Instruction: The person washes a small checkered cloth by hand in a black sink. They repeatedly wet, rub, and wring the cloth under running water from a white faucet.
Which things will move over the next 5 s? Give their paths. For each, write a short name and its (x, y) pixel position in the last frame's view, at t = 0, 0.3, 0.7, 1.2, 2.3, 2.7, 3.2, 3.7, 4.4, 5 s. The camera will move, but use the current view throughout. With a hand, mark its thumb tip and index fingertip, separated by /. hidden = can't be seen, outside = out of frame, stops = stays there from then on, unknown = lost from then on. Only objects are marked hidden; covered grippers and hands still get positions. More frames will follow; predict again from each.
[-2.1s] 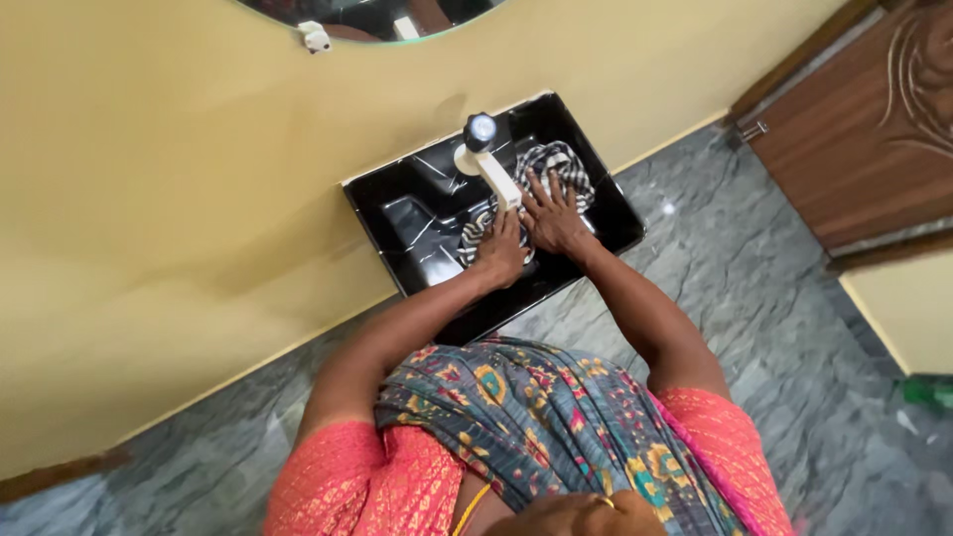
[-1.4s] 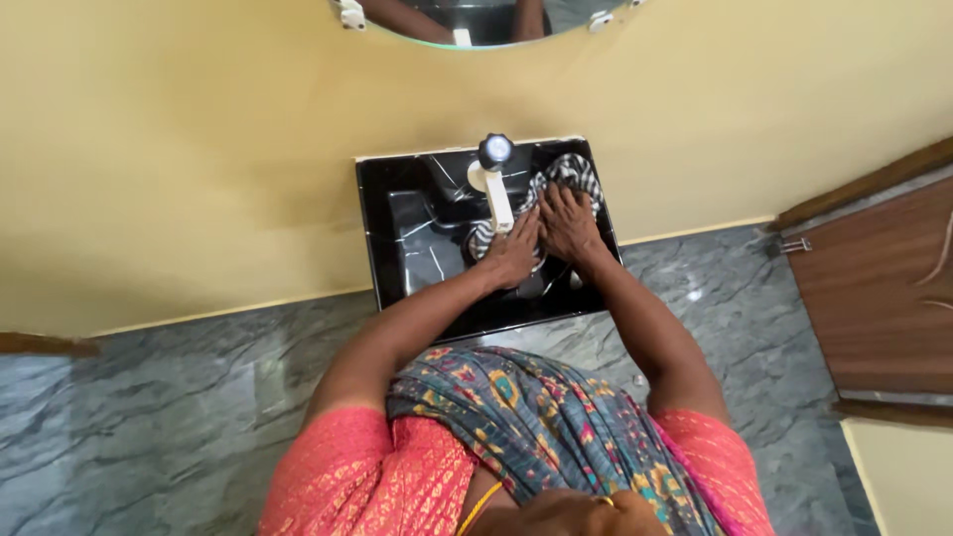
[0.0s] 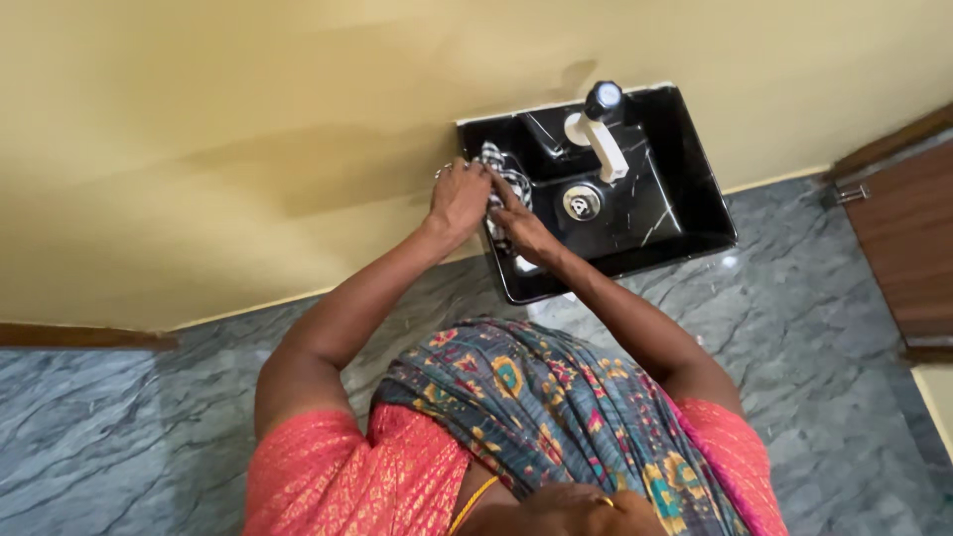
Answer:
black and white checkered cloth: (500, 185) (489, 150) (480, 195) (452, 261) (469, 220) (474, 227) (516, 191) (520, 180) (500, 167) (494, 190)
left hand: (480, 190)/(479, 180) (479, 184)/(460, 153) (472, 239)/(460, 221) (469, 309)/(453, 308) (461, 248)/(465, 241) (474, 268)/(468, 235) (525, 242)/(518, 209) (521, 225)/(517, 201) (487, 230)/(479, 205) (469, 221)/(464, 205)
right hand: (494, 214)/(491, 172) (475, 178)/(469, 135) (467, 234)/(455, 194) (472, 295)/(456, 269) (502, 262)/(496, 241) (489, 260)/(486, 225) (524, 221)/(530, 182) (526, 210)/(526, 175) (501, 191)/(487, 147) (500, 201)/(486, 159)

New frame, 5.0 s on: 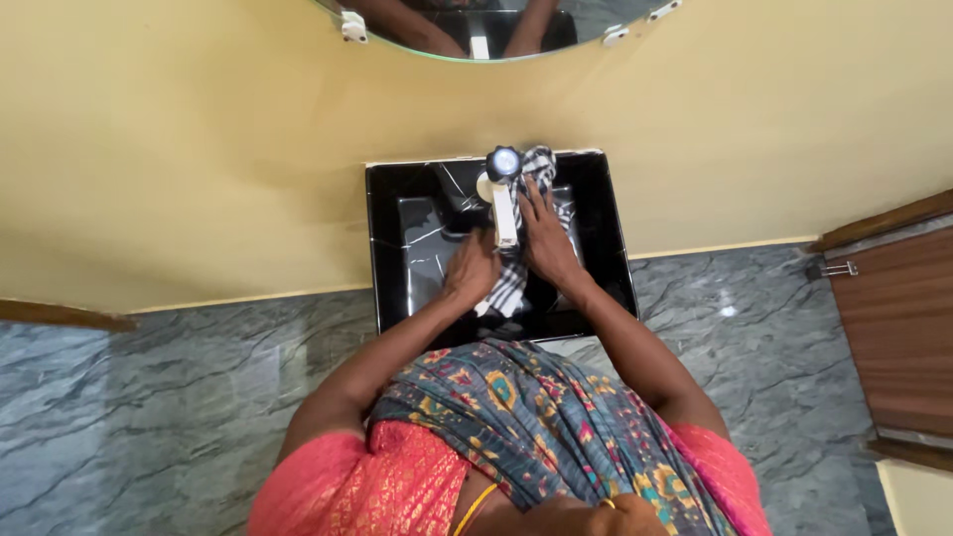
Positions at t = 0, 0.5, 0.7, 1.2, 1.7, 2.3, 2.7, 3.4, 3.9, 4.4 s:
black and white checkered cloth: (524, 226) (493, 188) (495, 190) (497, 199) (491, 224) (446, 261) (536, 247) (574, 261) (558, 272) (551, 298)
left hand: (496, 254)/(493, 238) (476, 208)/(479, 194) (484, 214)/(486, 171) (489, 241)/(488, 202) (456, 255)/(445, 208) (445, 308)/(434, 301) (525, 306)/(513, 301) (551, 291)/(545, 290) (522, 303)/(505, 304) (526, 335)/(507, 327)
right hand: (528, 237)/(520, 197) (507, 238)/(524, 183) (512, 229)/(519, 181) (509, 232)/(518, 186) (502, 249)/(544, 217) (469, 293)/(447, 272) (547, 259)/(523, 235) (587, 276)/(590, 275) (552, 294)/(560, 299) (542, 332)/(547, 313)

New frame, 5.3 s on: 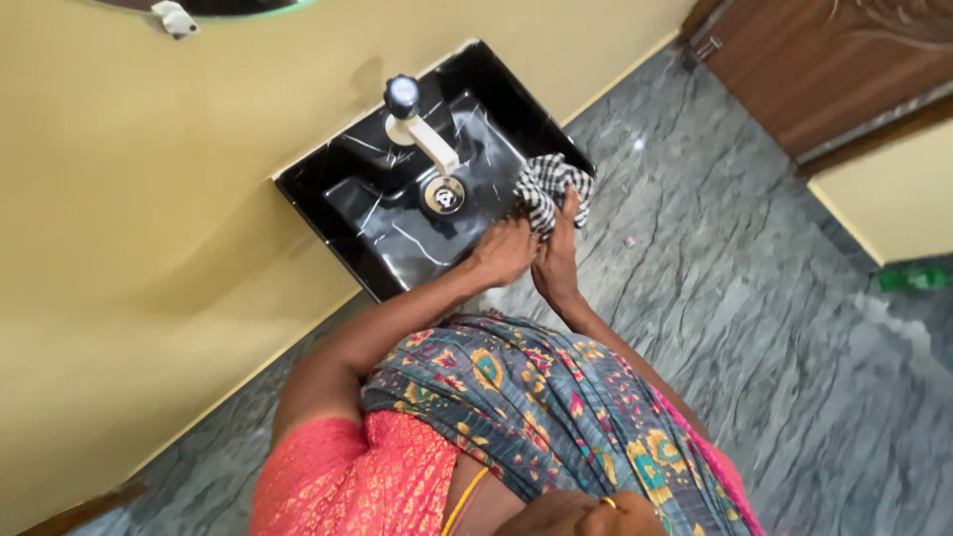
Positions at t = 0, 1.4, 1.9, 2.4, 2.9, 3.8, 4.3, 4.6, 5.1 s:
black and white checkered cloth: (551, 189) (472, 95) (492, 199) (471, 207) (463, 214) (449, 212) (453, 143) (446, 139) (425, 201)
left hand: (537, 235)/(520, 224) (457, 154)/(454, 131) (476, 206)/(467, 215) (455, 258)/(441, 202) (423, 261)/(420, 238) (442, 250)/(412, 217) (477, 211)/(466, 169) (458, 201)/(456, 164) (394, 244)/(396, 209)
right hand: (541, 233)/(550, 196) (473, 144)/(469, 127) (494, 169)/(498, 165) (489, 173)/(491, 147) (506, 209)/(499, 199) (451, 229)/(433, 195) (469, 155)/(441, 120) (461, 145)/(435, 116) (460, 215)/(439, 184)

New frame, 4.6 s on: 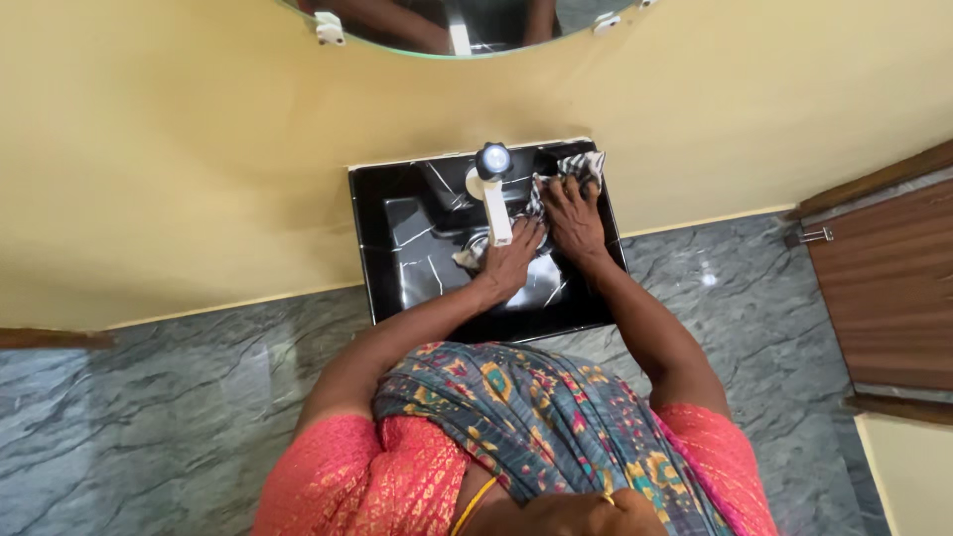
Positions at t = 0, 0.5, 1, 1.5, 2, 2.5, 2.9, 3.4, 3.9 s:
black and white checkered cloth: (541, 201) (497, 245) (494, 249) (563, 283) (568, 286) (560, 331) (579, 326) (653, 276) (649, 200)
left hand: (525, 258)/(539, 226) (453, 269)/(468, 240) (461, 261)/(456, 264) (542, 302)/(544, 300) (532, 324)/(530, 311) (516, 354)/(544, 340) (543, 354)/(580, 335) (599, 301)/(635, 276) (625, 249)/(628, 219)
right hand: (552, 212)/(541, 179) (522, 272)/(517, 237) (495, 277)/(483, 256) (585, 290)/(575, 277) (561, 320)/(565, 302) (531, 356)/(550, 337) (524, 349)/(540, 326) (624, 293)/(659, 280) (651, 222)/(676, 182)

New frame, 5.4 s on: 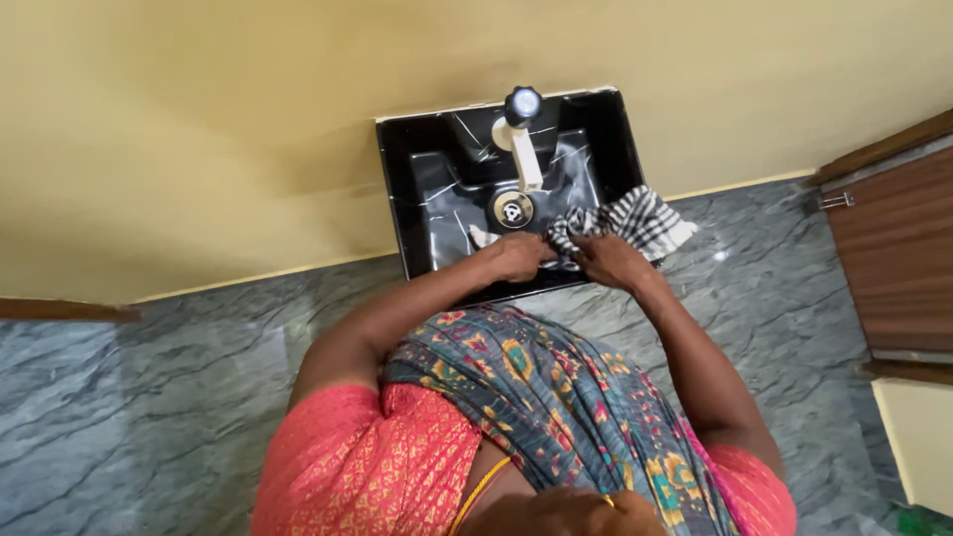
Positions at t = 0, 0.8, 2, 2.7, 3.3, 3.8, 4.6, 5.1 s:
black and white checkered cloth: (610, 229) (531, 195) (472, 151) (515, 210) (449, 233) (523, 238) (469, 204) (503, 215)
left hand: (531, 264)/(551, 262) (493, 221)/(484, 218) (441, 139)/(440, 125) (486, 253)/(479, 235) (459, 278)/(449, 278) (528, 277)/(514, 275) (427, 221)/(427, 216) (430, 222)/(437, 206)
right hand: (576, 255)/(577, 248) (493, 234)/(491, 197) (463, 156)/(464, 133) (484, 220)/(497, 181) (451, 252)/(448, 244) (536, 246)/(537, 242) (464, 245)/(462, 237) (548, 217)/(546, 191)

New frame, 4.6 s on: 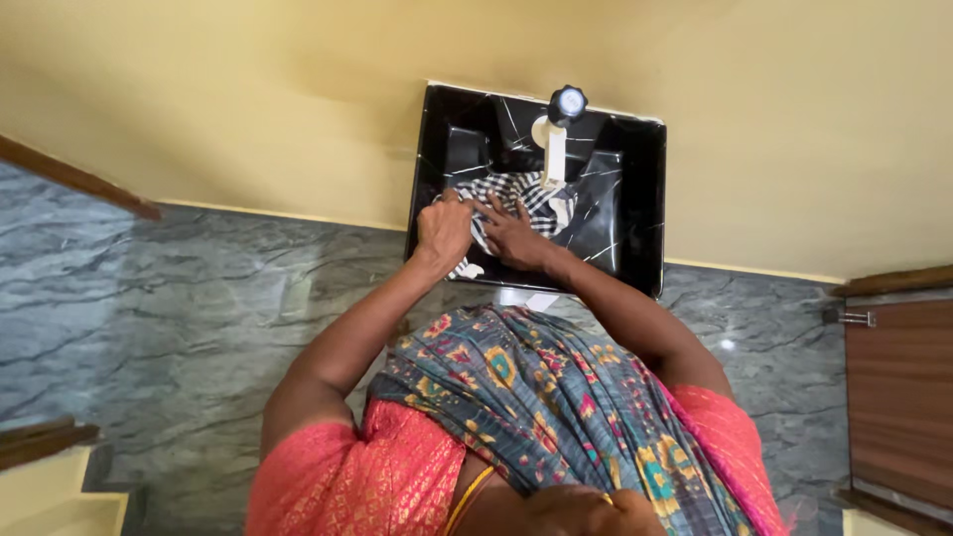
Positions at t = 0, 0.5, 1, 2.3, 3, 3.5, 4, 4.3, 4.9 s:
black and white checkered cloth: (506, 205) (539, 224) (529, 157) (533, 149) (532, 152) (533, 151) (514, 183) (512, 185) (514, 193)
left hand: (462, 213)/(463, 207) (466, 214)/(477, 201) (495, 145)/(514, 113) (497, 146)/(519, 126) (498, 143)/(523, 127) (504, 189)/(510, 134) (487, 181)/(465, 146) (469, 158)/(463, 135) (481, 171)/(461, 136)
right hand: (491, 244)/(490, 235) (581, 236)/(585, 210) (566, 136)/(572, 101) (558, 161)/(556, 138) (555, 162)/(551, 134) (547, 195)/(557, 144) (572, 169)/(598, 144) (588, 168)/(601, 139) (589, 176)/(596, 150)

